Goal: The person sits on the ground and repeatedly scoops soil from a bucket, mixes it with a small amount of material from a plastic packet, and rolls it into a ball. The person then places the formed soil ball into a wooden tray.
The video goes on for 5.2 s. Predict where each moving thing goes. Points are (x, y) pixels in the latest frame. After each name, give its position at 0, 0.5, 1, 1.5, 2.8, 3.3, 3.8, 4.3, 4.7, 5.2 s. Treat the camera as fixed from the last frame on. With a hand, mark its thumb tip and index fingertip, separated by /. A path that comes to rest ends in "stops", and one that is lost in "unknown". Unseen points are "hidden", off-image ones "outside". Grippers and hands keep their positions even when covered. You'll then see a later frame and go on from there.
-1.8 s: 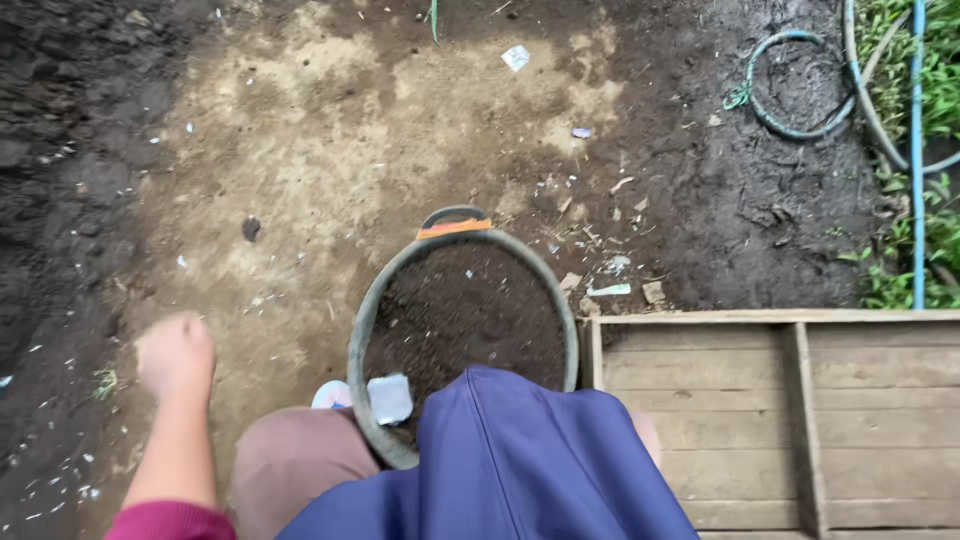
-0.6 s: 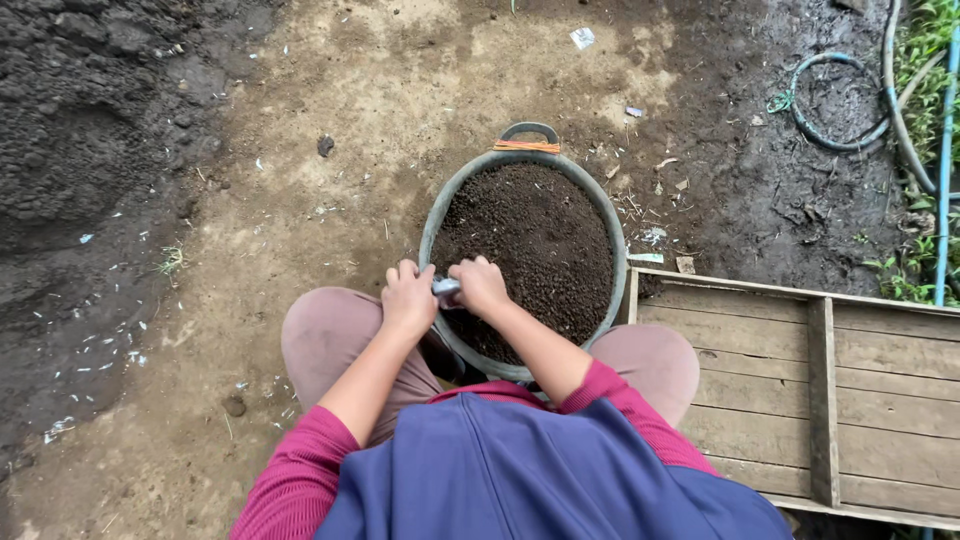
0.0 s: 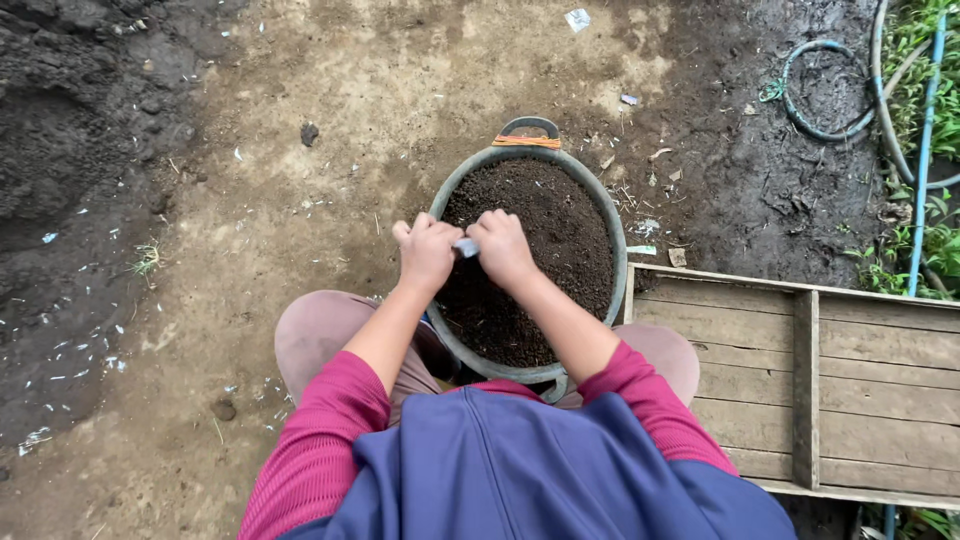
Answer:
stack of small clear plastic bags: (466, 247) (460, 268) stops
small clear plastic seedling bag: hidden hidden hidden hidden (521, 321) (533, 322) (529, 301) (548, 291) (546, 286) (534, 287)
left hand: (454, 241)/(462, 239) (449, 258)/(451, 268) (447, 249)/(452, 250) (426, 257)/(441, 236) (509, 306)/(518, 297) (523, 312)/(516, 313) (506, 293)/(516, 289) (535, 295)/(535, 282) (536, 299)/(529, 290) (512, 294)/(525, 259)
right hand: (472, 238)/(470, 236) (472, 267)/(467, 267) (459, 308)/(462, 234) (437, 306)/(444, 293) (528, 305)/(526, 296) (543, 332)/(535, 330) (555, 244)/(563, 229) (564, 233)/(557, 237) (574, 229)/(555, 260) (549, 298)/(542, 288)

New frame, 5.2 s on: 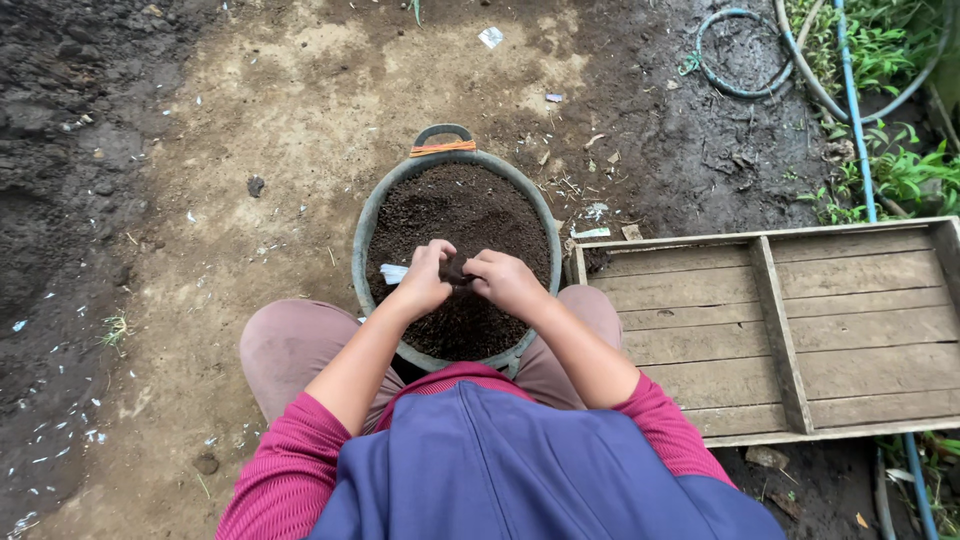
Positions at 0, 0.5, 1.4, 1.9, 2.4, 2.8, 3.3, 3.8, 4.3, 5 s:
stack of small clear plastic bags: (393, 274) (393, 274) (393, 274) (393, 274) (401, 270) (442, 267) (394, 266) stops
small clear plastic seedling bag: (453, 272) (460, 279) (622, 257) (597, 267) (600, 261) stops
small clear plastic seedling bag: hidden hidden hidden hidden hidden hidden (467, 280) (466, 274) (458, 261) (485, 243)
left hand: (445, 287)/(451, 252) (465, 295)/(468, 278) (532, 274)/(539, 244) (530, 271)/(547, 250) (399, 269)/(390, 269) (439, 256)/(437, 255) (457, 266)/(457, 258) (449, 285)/(459, 268) (440, 256)/(450, 253) (479, 260)/(478, 261)
right hand: (477, 282)/(468, 274) (482, 250)/(478, 244) (630, 250)/(635, 244) (612, 261)/(610, 255) (567, 222)/(567, 199) (456, 276)/(456, 241) (464, 264)/(467, 266) (487, 277)/(485, 272) (473, 218)/(472, 209) (495, 173)/(485, 200)

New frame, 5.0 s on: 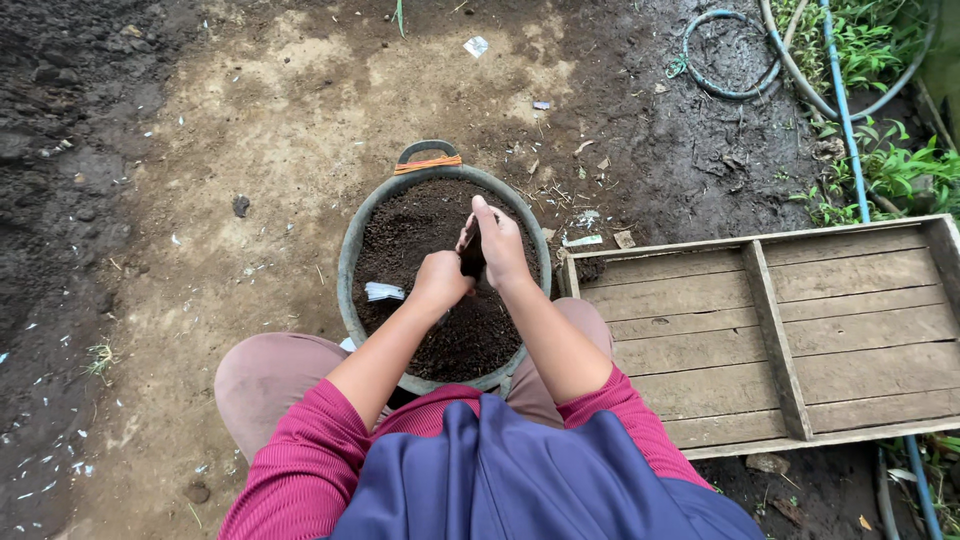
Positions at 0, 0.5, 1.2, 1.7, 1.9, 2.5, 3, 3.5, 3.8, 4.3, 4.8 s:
small clear plastic seedling bag: (470, 270) (463, 269) (623, 250) (599, 272) (601, 271) (607, 265) stops
small clear plastic seedling bag: hidden (424, 319) (489, 285) (530, 262) (522, 264) (482, 283) (462, 290) (469, 286) (468, 277) (470, 282) (464, 275)
left hand: (466, 284)/(465, 284) (459, 280)/(460, 267) (419, 316)/(424, 300) (522, 264)/(524, 260) (512, 267)/(509, 262) (471, 279)/(472, 265) (454, 280)/(460, 281) (461, 287)/(465, 282) (468, 289)/(461, 285) (452, 279)/(458, 266) (465, 289)/(462, 257)
right hand: (477, 198)/(468, 225) (472, 289)/(454, 237) (624, 258)/(625, 254) (607, 277)/(607, 274) (610, 249)/(610, 242) (476, 270)/(477, 264) (460, 298)/(469, 298) (467, 243)/(473, 238) (474, 214)/(468, 235) (492, 279)/(476, 255) (466, 265)/(467, 262)

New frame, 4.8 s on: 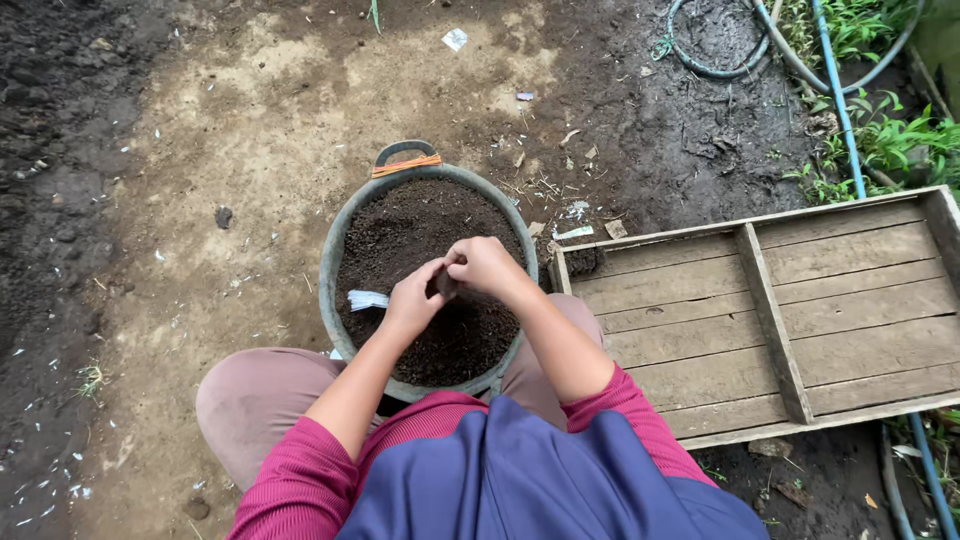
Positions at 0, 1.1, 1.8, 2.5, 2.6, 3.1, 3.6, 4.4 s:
small clear plastic seedling bag: (446, 280) (511, 256) (606, 263) (605, 259) stops
small clear plastic seedling bag: hidden hidden hidden hidden hidden (430, 292) (422, 280) (439, 266)
left hand: (449, 294)/(445, 260) (497, 281)/(493, 251) (556, 271)/(564, 246) (364, 287)/(356, 293) (359, 284)/(356, 290) (426, 285)/(423, 273) (422, 265)/(422, 275) (437, 276)/(442, 275)
right hand: (449, 269)/(450, 266) (511, 264)/(514, 246) (612, 259)/(613, 254) (539, 245)/(537, 217) (533, 253)/(527, 223) (434, 280)/(438, 285) (433, 283)/(439, 277) (431, 215)/(437, 217)

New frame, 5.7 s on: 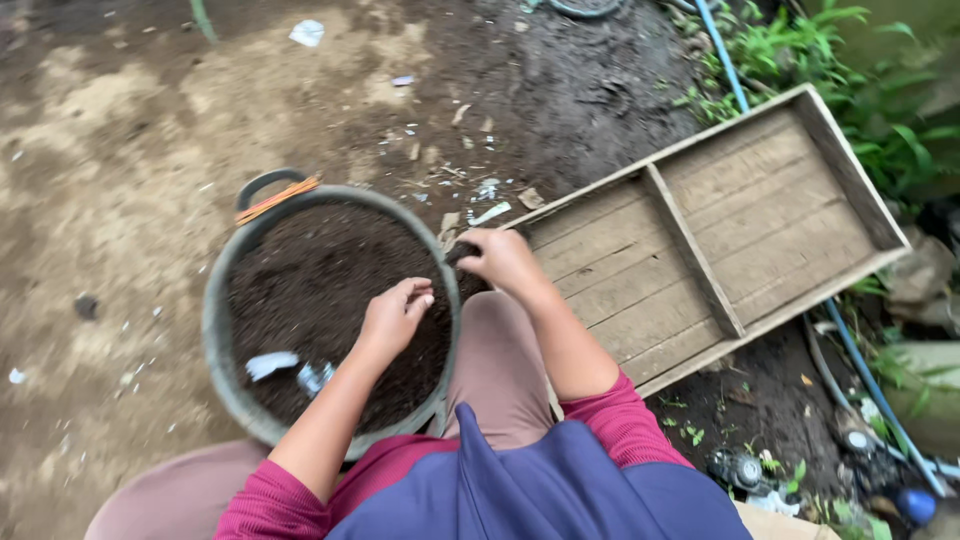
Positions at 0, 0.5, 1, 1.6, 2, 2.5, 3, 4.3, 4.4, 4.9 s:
small clear plastic seedling bag: (461, 255) (533, 228) (527, 229) (519, 231) stops
small clear plastic seedling bag: hidden hidden hidden hidden hidden hidden hidden (310, 372) (314, 367) (317, 398)
small clear plastic seedling bag: (315, 378) (315, 378) (315, 378) (315, 378) (316, 378) (318, 378) (320, 378) (346, 375) (344, 380) (344, 402)
white bag bundle with rubber band: hidden hidden (260, 389) (260, 389) (251, 404) (341, 383) (596, 460) hidden hidden hidden
bundle of clear plastic bags: hidden hidden (286, 416) (271, 443) (192, 493) (276, 418) (612, 488) hidden hidden hidden
left hand: (425, 302)/(425, 286) (468, 294)/(475, 267) (400, 358)/(407, 348) (280, 437)/(271, 422) (237, 481)/(203, 465) (310, 416)/(303, 386) (322, 378)/(299, 357) (332, 363)/(322, 370) (331, 373)/(319, 373) (337, 357)/(335, 353)
right hand: (457, 265)/(455, 243) (533, 226)/(539, 225) (514, 222)/(515, 213) (300, 388)/(280, 385) (277, 408)/(241, 399) (357, 380)/(313, 346) (595, 436)/(593, 443) (331, 332)/(339, 333) (333, 329)/(338, 328) (337, 356)/(335, 355)

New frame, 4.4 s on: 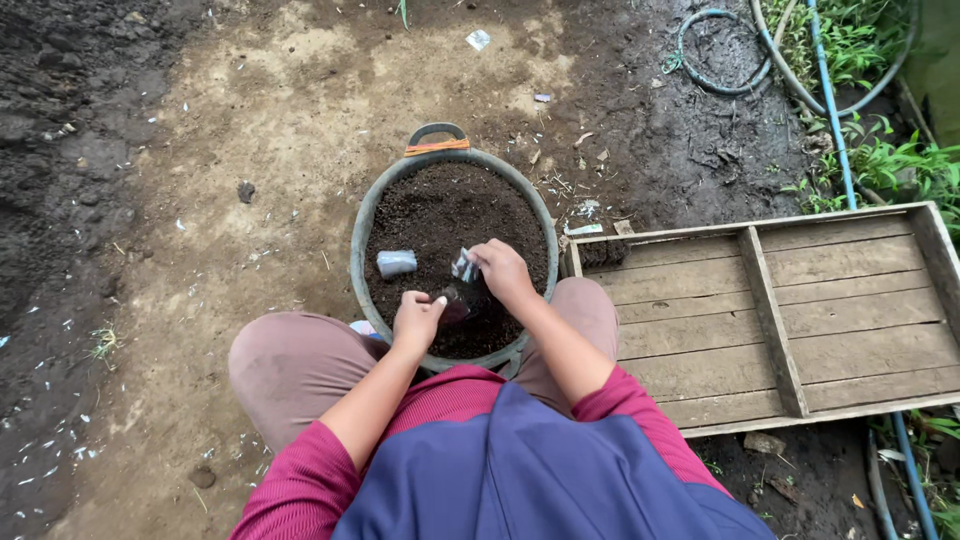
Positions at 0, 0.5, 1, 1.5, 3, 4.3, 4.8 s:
small clear plastic seedling bag: (465, 267) (472, 286) (464, 270) (468, 266) (510, 263) (637, 241) (637, 241)
small clear plastic seedling bag: (453, 306) (445, 324) (445, 324) (445, 324) (445, 324) (469, 253) (474, 279)
left hand: (443, 297)/(432, 296) (465, 278)/(466, 274) (462, 262)/(459, 263) (457, 269)/(464, 262) (503, 278)/(503, 277) (471, 264)/(467, 250) (465, 268)/(469, 255)
right hand: (467, 258)/(469, 259) (471, 274)/(471, 271) (467, 272)/(477, 273) (478, 267)/(482, 251) (515, 267)/(510, 249) (506, 253)/(499, 225) (475, 267)/(474, 263)

